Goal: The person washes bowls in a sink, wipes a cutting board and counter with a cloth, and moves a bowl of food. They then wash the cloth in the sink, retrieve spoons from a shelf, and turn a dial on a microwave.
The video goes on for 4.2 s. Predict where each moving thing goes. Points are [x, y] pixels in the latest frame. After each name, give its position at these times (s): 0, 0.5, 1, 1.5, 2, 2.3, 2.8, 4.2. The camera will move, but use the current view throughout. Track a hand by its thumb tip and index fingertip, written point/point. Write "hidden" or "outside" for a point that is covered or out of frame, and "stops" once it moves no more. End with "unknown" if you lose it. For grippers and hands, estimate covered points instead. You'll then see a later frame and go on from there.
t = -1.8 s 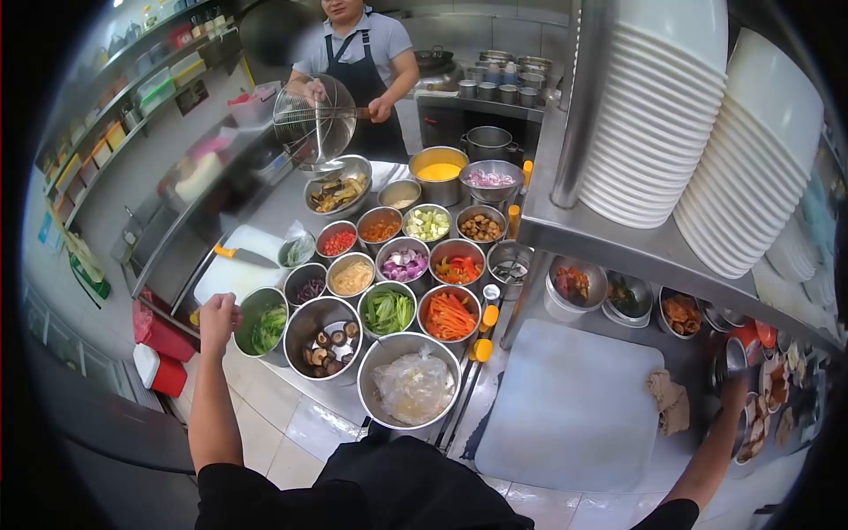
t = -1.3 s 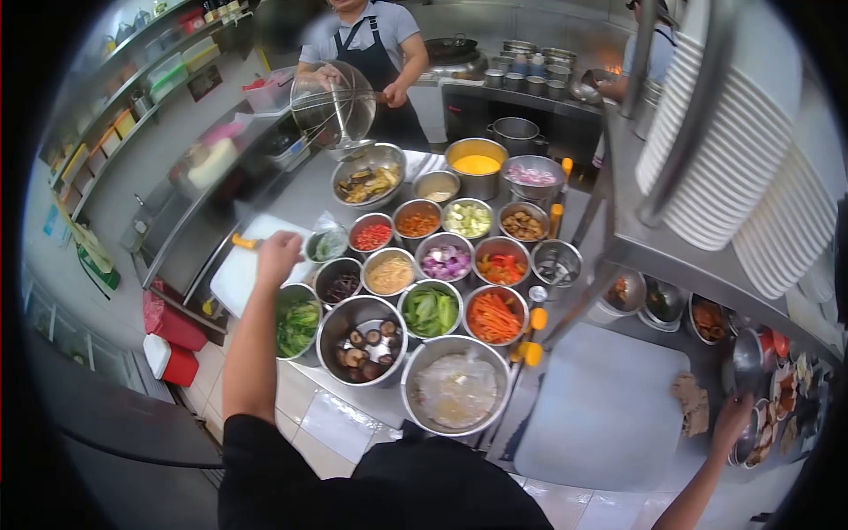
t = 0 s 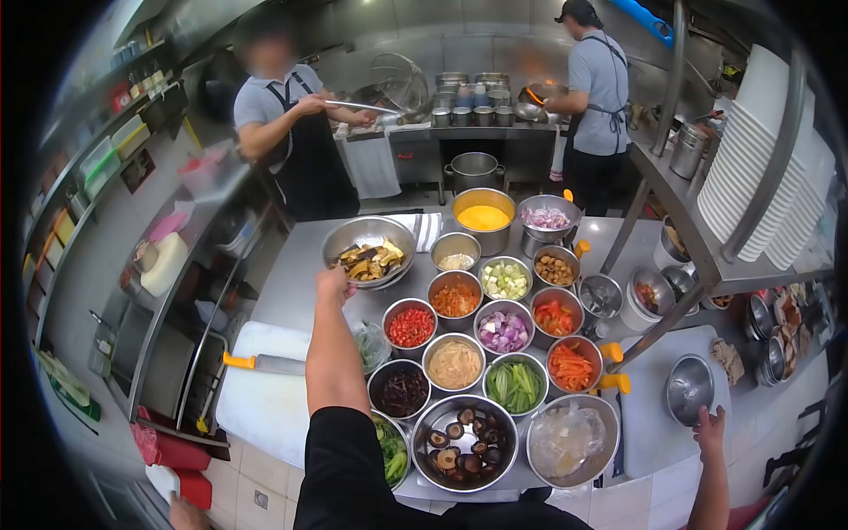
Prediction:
perforated steel colander: [368, 250] [417, 281] [696, 403] [720, 355] [736, 343] [729, 347] [608, 386] [329, 236]
fried eggplant pieces: [367, 261] [411, 290] [683, 413] [707, 378] [698, 390] [697, 381] stops
left hand: [340, 266]/[347, 270] [372, 319]/[376, 303] [659, 438]/[653, 396] [689, 386]/[717, 350] [701, 379]/[733, 351] [692, 379]/[715, 340] [547, 439]/[517, 401] [304, 256]/[306, 245]
right hand: [704, 407]/[718, 406] [695, 400]/[698, 390] [730, 397]/[715, 394] [719, 382]/[728, 362] [710, 387]/[721, 366] [719, 385]/[729, 367] [734, 384]/[742, 367] [507, 440]/[522, 425]

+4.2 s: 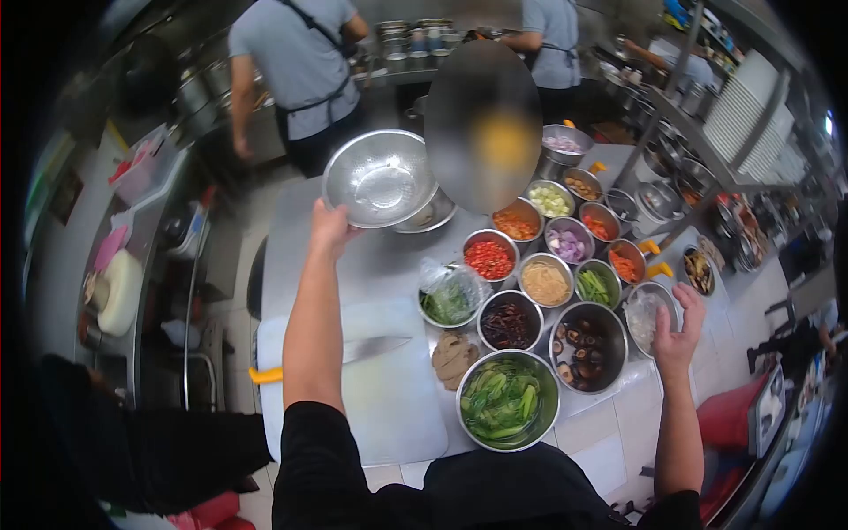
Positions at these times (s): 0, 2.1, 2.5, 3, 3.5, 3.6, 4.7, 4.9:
perforated steel colander: [380, 178] [437, 202] stops
left hand: [345, 209]/[338, 198] outside outside outside [349, 486]/[331, 456] [356, 486]/[332, 459] [674, 253]/[674, 222] [702, 259]/[707, 229]
right hand: [665, 310]/[677, 291] [694, 273]/[692, 264] [729, 246]/[726, 235] [575, 419]/[587, 401] [662, 398]/[675, 384] [701, 366]/[712, 355] [748, 322]/[751, 318] [739, 310]/[742, 307]

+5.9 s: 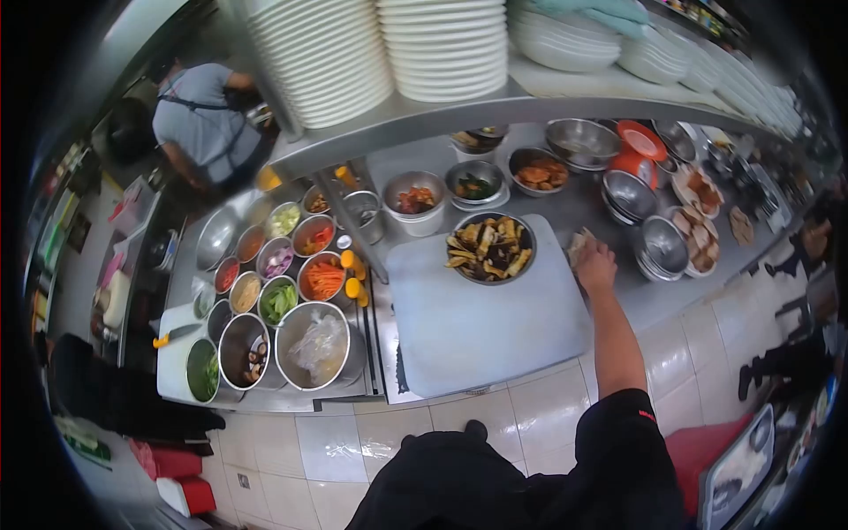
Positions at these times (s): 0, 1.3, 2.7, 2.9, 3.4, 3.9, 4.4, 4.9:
beige cloth: [583, 250] [585, 255] [592, 267] stops
small steel bowl: hidden [720, 159] [720, 159] [720, 159] [720, 159] [714, 162] [686, 160] [720, 170]
left hand: [329, 525]/[317, 524] [423, 357]/[405, 337] [489, 352]/[458, 347] [554, 361]/[517, 353] [573, 356]/[535, 350] [596, 344]/[557, 349] [595, 350]/[561, 349] [599, 346]/[563, 344]
right hand: [583, 253]/[589, 242] [589, 253]/[596, 240] [728, 200]/[731, 198] [733, 208]/[734, 201] [726, 192]/[734, 187] [720, 176]/[725, 167] [723, 169]/[725, 162] [699, 198]/[693, 180]

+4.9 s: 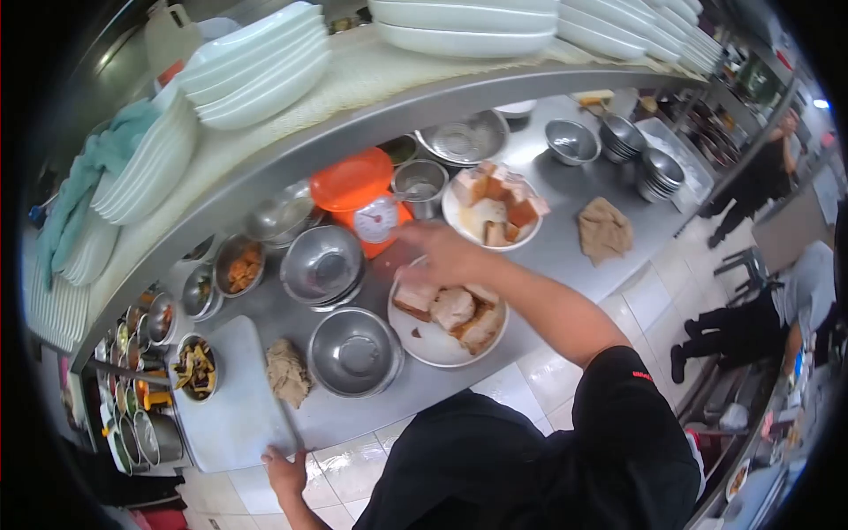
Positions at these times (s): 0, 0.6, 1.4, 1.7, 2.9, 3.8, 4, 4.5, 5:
beige cloth: [288, 372] [288, 372] [288, 372] [288, 372] [288, 372] [288, 372] [288, 372] [293, 390] [269, 391]
brown cloth: [606, 231] [600, 235] [582, 149] [552, 148] [643, 209] [550, 281] [550, 281] [550, 281] hidden
small steel bowl: [571, 142] [571, 142] [502, 155] [515, 166] [461, 132] [461, 132] [461, 132] [461, 132] hidden
left hand: [300, 452]/[266, 446] [578, 219]/[557, 200] [513, 140]/[503, 134] [538, 152]/[524, 141] [607, 188]/[586, 178] outside [285, 519]/[281, 506] outside outside
right hand: [408, 267]/[403, 233] [603, 238]/[608, 221] [584, 141]/[592, 138] [555, 156]/[550, 142] [635, 227]/[640, 208] [492, 259]/[498, 217] [321, 441]/[299, 419] [301, 409]/[291, 401] [250, 389]/[255, 391]

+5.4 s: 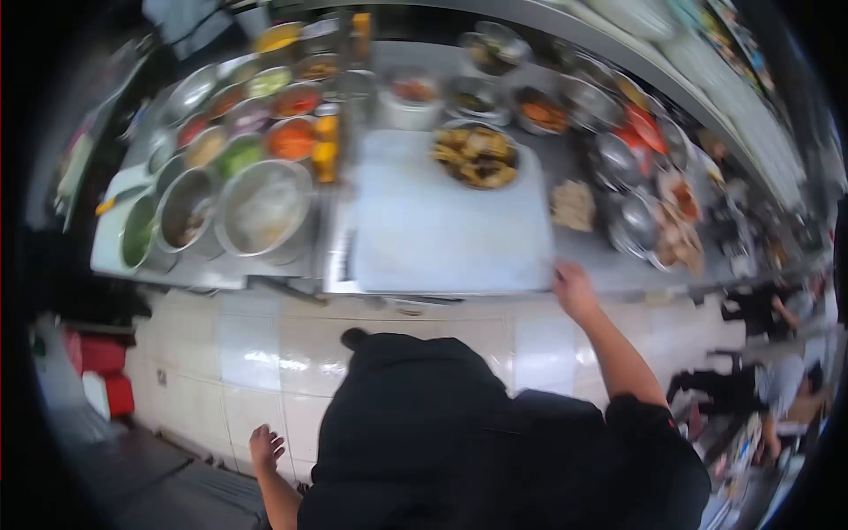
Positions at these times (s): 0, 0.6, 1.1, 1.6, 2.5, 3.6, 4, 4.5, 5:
left hand: [266, 426]/[270, 426] [256, 442]/[262, 444] [167, 451]/[175, 455] [147, 442]/[153, 444] [92, 419]/[97, 423] [100, 411]/[101, 411] [98, 410]/[100, 412] [89, 395]/[86, 397] [66, 382]/[67, 385]
right hand: [559, 280]/[555, 268] [148, 199]/[146, 184] [58, 263]/[58, 248] [62, 297]/[63, 287] [57, 357]/[56, 351] [58, 328]/[51, 320] [58, 327]/[52, 320] unknown

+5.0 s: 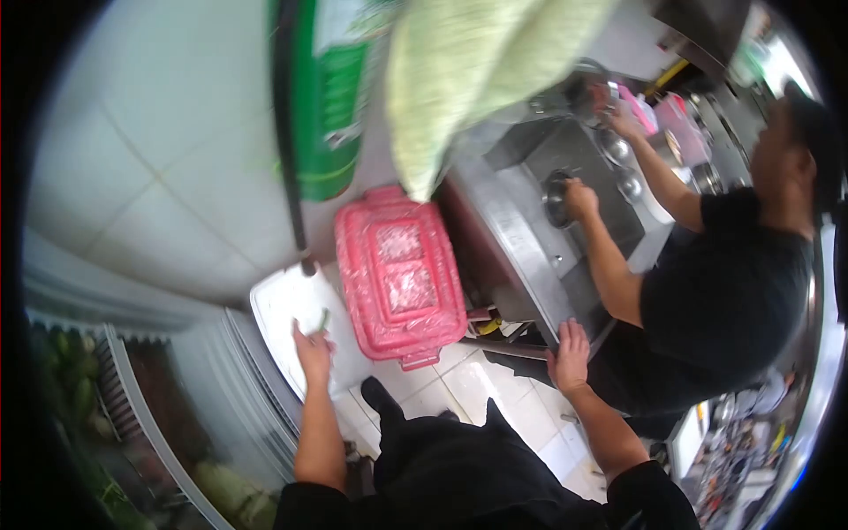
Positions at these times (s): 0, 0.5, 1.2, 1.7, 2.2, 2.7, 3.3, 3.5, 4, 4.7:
small green vegetable scrap: [323, 321] [521, 319] [592, 370] hidden hidden hidden hidden hidden hidden hidden
left hand: [316, 334]/[294, 320] [514, 332]/[506, 310] [590, 375]/[584, 349] [601, 266]/[583, 248] [591, 260]/[579, 227] [570, 201]/[572, 164] [548, 120]/[543, 109] [560, 120]/[561, 107] [558, 126]/[557, 117] [592, 138]/[589, 140]
right hand: [551, 354]/[565, 324] [561, 361]/[580, 326] [601, 387]/[602, 386] [601, 420]/[601, 419] [577, 456]/[575, 459] [557, 465]/[557, 468] [564, 486]/[564, 490] [568, 479]/[567, 483] [557, 475]/[560, 477] [526, 489]/[527, 493]

